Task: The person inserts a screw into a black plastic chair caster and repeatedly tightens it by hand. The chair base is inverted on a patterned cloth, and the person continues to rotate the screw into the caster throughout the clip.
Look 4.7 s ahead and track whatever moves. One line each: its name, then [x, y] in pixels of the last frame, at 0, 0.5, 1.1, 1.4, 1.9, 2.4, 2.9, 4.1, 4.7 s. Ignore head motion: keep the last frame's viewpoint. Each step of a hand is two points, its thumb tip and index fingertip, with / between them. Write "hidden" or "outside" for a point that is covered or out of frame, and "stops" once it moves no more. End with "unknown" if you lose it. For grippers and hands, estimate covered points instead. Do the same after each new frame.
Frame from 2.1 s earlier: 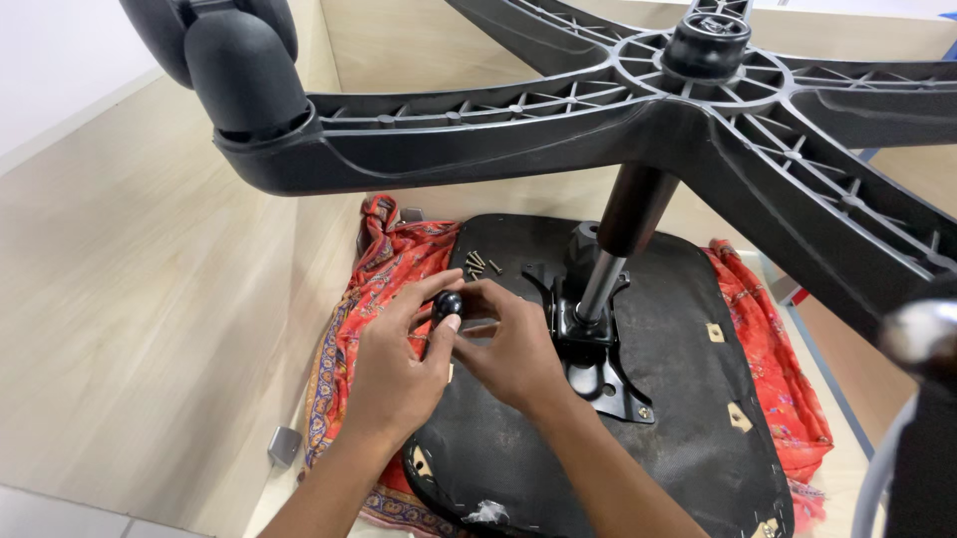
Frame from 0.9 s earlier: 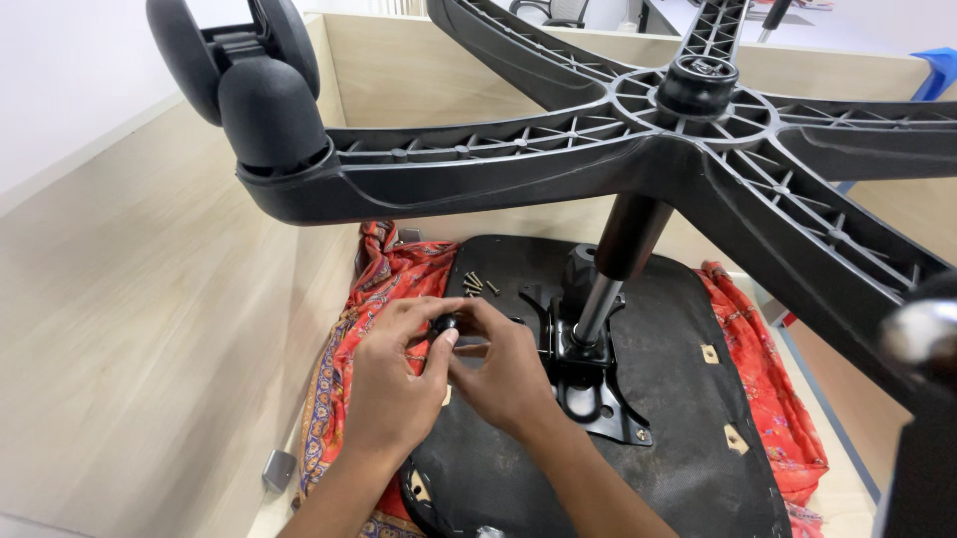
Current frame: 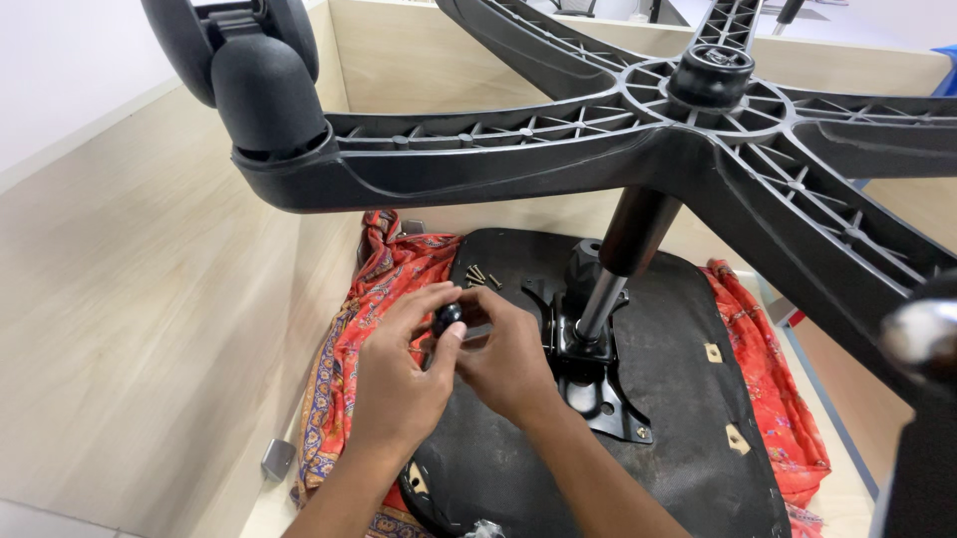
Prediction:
left hand: [457, 327]/[455, 289] [460, 330]/[458, 302] [458, 332]/[461, 292] [445, 321]/[455, 292] [452, 329]/[438, 282] [463, 327]/[452, 298] [469, 330]/[461, 308] [464, 337]/[460, 299] [454, 331]/[455, 288]
right hand: [439, 341]/[445, 304] [442, 344]/[443, 307] [440, 341]/[444, 303] [437, 339]/[439, 301] [433, 344]/[442, 293] [439, 346]/[443, 302] [442, 363]/[442, 313] [441, 344]/[443, 306] [441, 339]/[440, 300]

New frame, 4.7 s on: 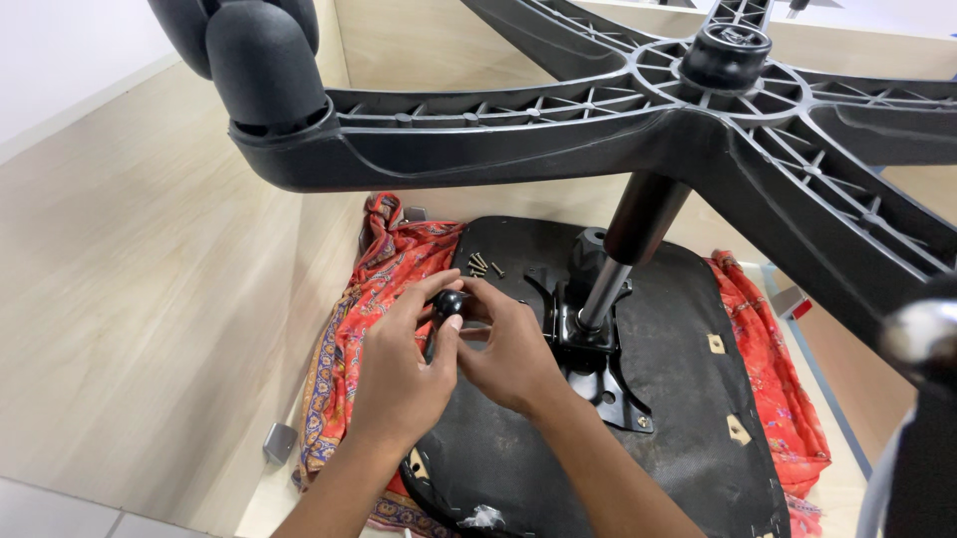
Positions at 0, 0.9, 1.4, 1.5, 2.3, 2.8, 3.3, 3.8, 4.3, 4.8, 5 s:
black screwdriver: [449, 309] [444, 308] [440, 318] [440, 313] [432, 311] [436, 307] [426, 303] [439, 304] [429, 314] [426, 305] [437, 300]
left hand: [456, 318]/[458, 275] [455, 316]/[450, 278] [455, 320]/[446, 292] [452, 320]/[453, 288] [445, 319]/[445, 281] [443, 317]/[447, 274] [439, 304]/[444, 266] [449, 312]/[448, 278] [449, 311]/[442, 284] [441, 303]/[437, 277] [445, 306]/[446, 272]

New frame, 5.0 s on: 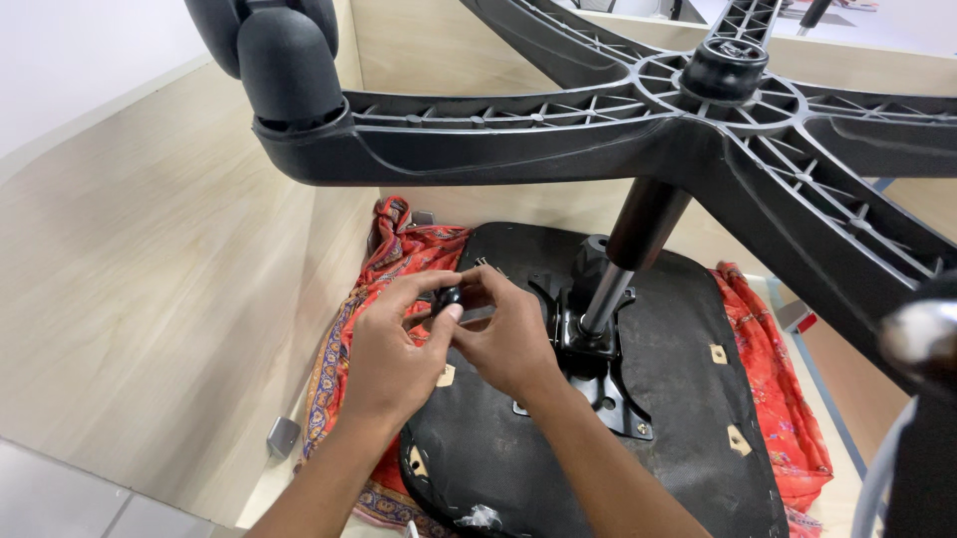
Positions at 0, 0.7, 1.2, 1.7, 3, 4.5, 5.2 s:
left hand: [455, 308]/[457, 274] [446, 315]/[456, 275] [445, 303]/[449, 263] [453, 304]/[444, 271] [447, 310]/[445, 282] [452, 314]/[438, 290] [449, 314]/[442, 271]

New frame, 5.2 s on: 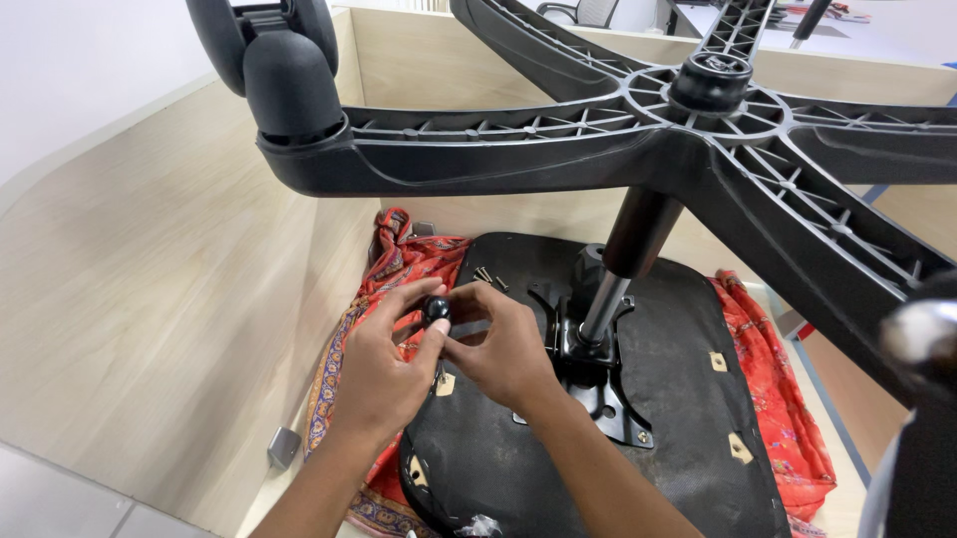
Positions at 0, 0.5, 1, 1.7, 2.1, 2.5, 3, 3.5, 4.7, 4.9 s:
black screwdriver: [435, 314] [428, 319] [439, 314] [431, 311] [435, 310] [439, 311] [442, 317] [433, 323] [411, 302] [398, 298]
left hand: [446, 322]/[440, 280] [451, 319]/[440, 287] [448, 323]/[438, 296] [446, 316]/[438, 280] [443, 316]/[426, 269] [453, 317]/[440, 281] [460, 320]/[445, 290] [459, 331]/[453, 296] [396, 297]/[388, 260] [378, 288]/[362, 260]
right hand: [434, 336]/[442, 303] [434, 339]/[441, 304] [431, 344]/[439, 305] [432, 335]/[439, 296] [435, 332]/[446, 298] [437, 336]/[433, 305] [440, 342]/[448, 307] [437, 345]/[440, 308] [466, 320]/[470, 305] [482, 301]/[486, 295]

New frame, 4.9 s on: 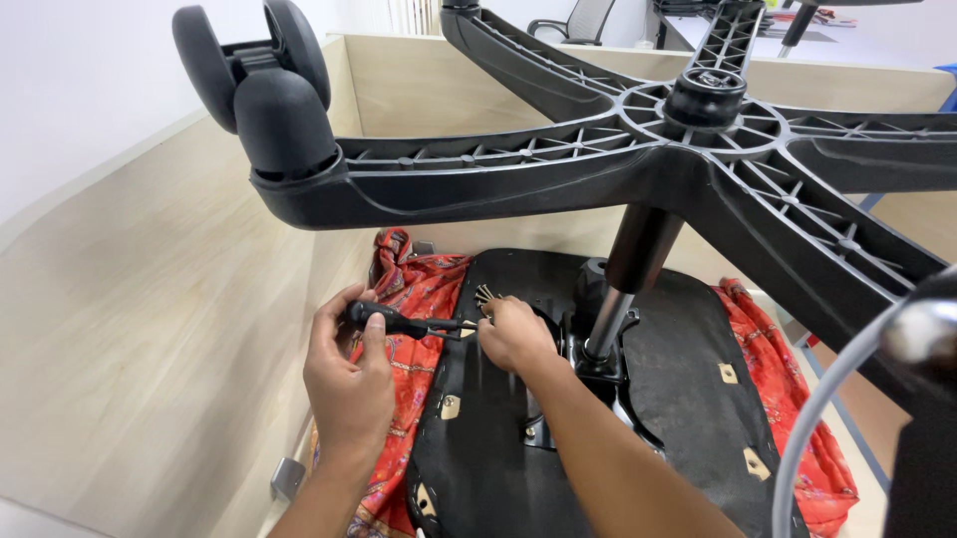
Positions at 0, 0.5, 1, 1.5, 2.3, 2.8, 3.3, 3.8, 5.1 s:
black screwdriver: [398, 323] [398, 326] [398, 330] [447, 330] [599, 362] [638, 374] [715, 391] [741, 397] [760, 425]
small metal screw: hidden hidden hidden [514, 326] [665, 378] [675, 389] [706, 403] [746, 397] [717, 446]
left hand: [378, 313]/[361, 286] [382, 317]/[368, 291] [381, 320]/[366, 293] [429, 320]/[408, 290] [589, 348]/[565, 313] [633, 358]/[610, 321] [712, 363]/[684, 326] [745, 371]/[708, 335] [762, 402]/[723, 365]
right hand: [483, 320]/[487, 314] [458, 313]/[488, 321] [463, 308]/[498, 313] [516, 330]/[517, 323] [642, 379]/[627, 367] [658, 379]/[657, 366] [690, 400]/[690, 391] [730, 393]/[721, 379] [707, 443]/[703, 432]

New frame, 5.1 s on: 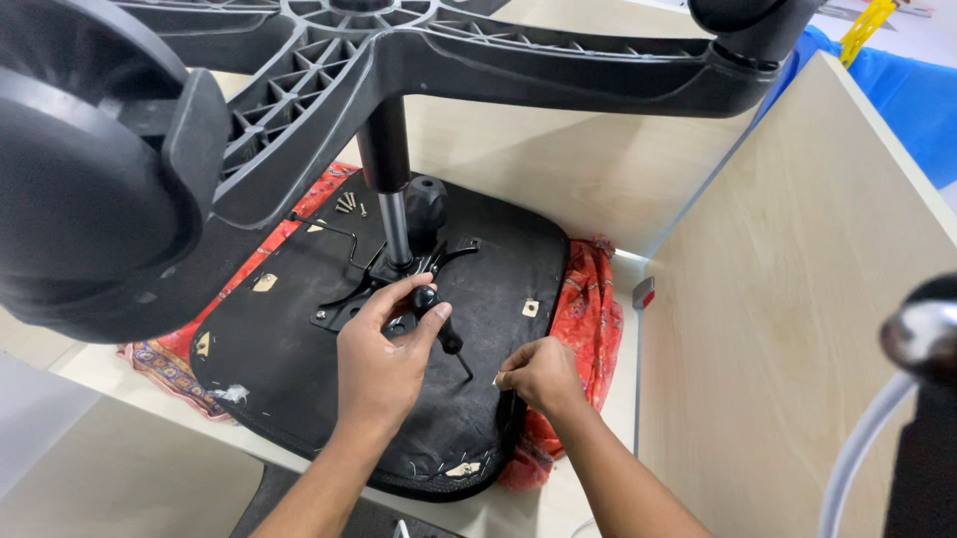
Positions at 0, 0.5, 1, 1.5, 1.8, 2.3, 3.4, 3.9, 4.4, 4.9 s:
black screwdriver: [444, 330] [400, 346] [432, 347] [467, 347] [481, 330] [555, 339] [556, 340] [552, 344] [549, 348] [559, 349]
black five-arm chair base with casters: [360, 18] [360, 18] [411, 70] [423, 70] stops
small metal screw: [498, 381] [520, 396] [544, 412] stops
left hand: [444, 310]/[431, 279] [438, 334]/[430, 304] [445, 334]/[432, 291] [435, 333]/[434, 299] [485, 328]/[476, 297] [567, 336]/[556, 298] [567, 334]/[558, 298] [566, 338]/[557, 302] [564, 342]/[551, 313] [584, 341]/[570, 308]
right hand: [501, 382]/[507, 374] [394, 258]/[376, 215] [374, 267]/[375, 182] [331, 298]/[299, 171] [508, 303]/[485, 289] [553, 351]/[552, 309] [555, 353]/[556, 311] [550, 355]/[550, 317] [550, 361]/[545, 324] [553, 362]/[561, 334]

